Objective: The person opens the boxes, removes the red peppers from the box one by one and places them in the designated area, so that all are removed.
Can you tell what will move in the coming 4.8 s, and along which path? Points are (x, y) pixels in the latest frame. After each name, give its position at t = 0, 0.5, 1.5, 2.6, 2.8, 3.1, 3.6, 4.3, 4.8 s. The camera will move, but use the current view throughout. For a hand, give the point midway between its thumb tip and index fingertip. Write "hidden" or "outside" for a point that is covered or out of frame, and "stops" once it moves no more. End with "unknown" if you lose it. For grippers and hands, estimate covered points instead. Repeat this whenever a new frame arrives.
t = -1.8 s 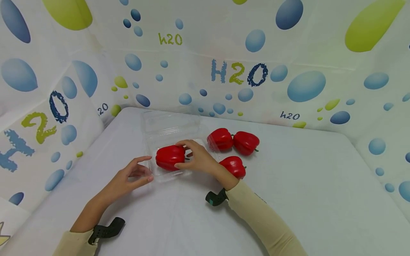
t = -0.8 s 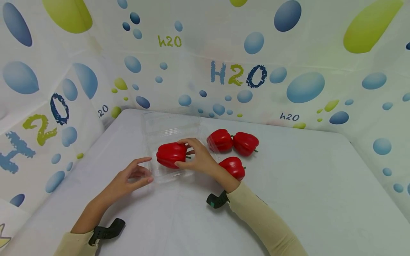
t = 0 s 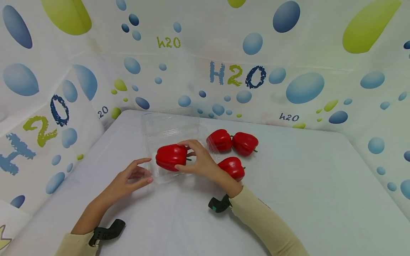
red bell pepper: (172, 157) (172, 156) (179, 154) (189, 152) (191, 152) (195, 150) (200, 148) (212, 145) (220, 143)
right hand: (172, 156) (173, 155) (181, 153) (191, 152) (193, 151) (197, 150) (202, 147) (215, 144) (222, 143)

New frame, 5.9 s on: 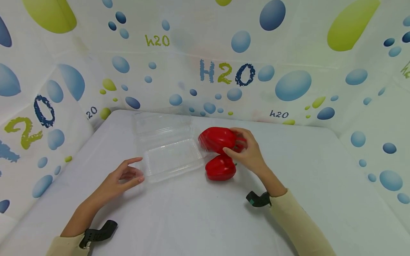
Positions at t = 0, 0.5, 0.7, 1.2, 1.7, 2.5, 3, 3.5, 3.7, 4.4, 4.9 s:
red bell pepper: (222, 140) (228, 141) (229, 141) (235, 141) (237, 142) (242, 145) (245, 148) (248, 151) (250, 154) (249, 158) (248, 159)
right hand: (223, 139) (229, 140) (231, 140) (237, 141) (238, 141) (243, 145) (246, 147) (250, 151) (251, 152) (249, 156) (249, 158)

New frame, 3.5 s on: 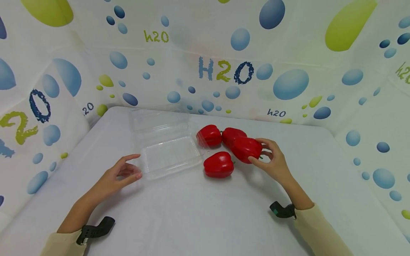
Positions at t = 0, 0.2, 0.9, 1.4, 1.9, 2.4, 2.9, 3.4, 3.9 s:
red bell pepper: (247, 149) (248, 152) (247, 156) (246, 157) stops
left hand: (135, 166) (135, 165) (136, 166) (136, 166) (136, 166) (135, 166) (135, 165) (136, 163) (130, 156)
right hand: (248, 149) (249, 150) (247, 154) (247, 156) (244, 158) (244, 157) (245, 156) (246, 155) (249, 153)

